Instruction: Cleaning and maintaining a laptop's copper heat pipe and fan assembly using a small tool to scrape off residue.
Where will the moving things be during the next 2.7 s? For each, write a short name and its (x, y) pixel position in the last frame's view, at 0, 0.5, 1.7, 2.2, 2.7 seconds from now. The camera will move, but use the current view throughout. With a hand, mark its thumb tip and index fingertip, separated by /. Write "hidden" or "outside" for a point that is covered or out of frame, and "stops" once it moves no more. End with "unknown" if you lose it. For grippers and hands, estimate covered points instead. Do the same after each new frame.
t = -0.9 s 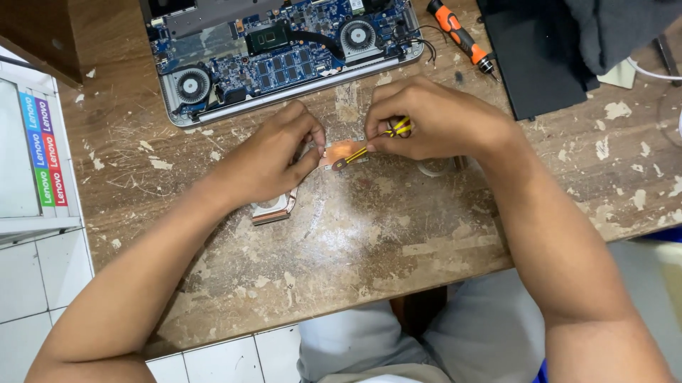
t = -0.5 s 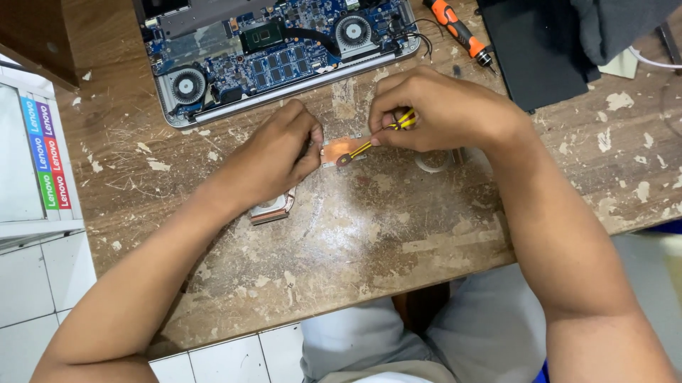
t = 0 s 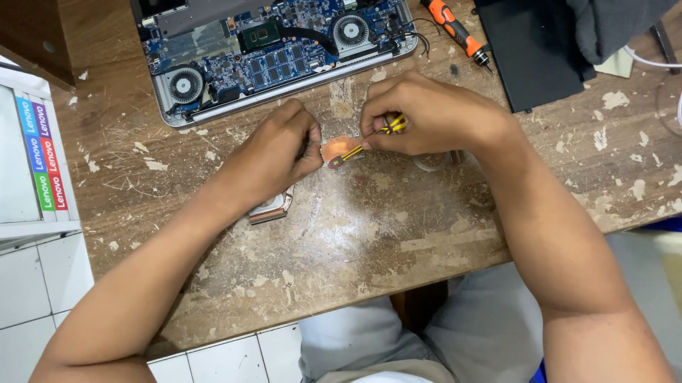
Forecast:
right hand: (369, 141)/(371, 139) (368, 141)/(369, 140) (355, 143)/(357, 134) (361, 142)/(360, 134) (361, 146)/(365, 138)

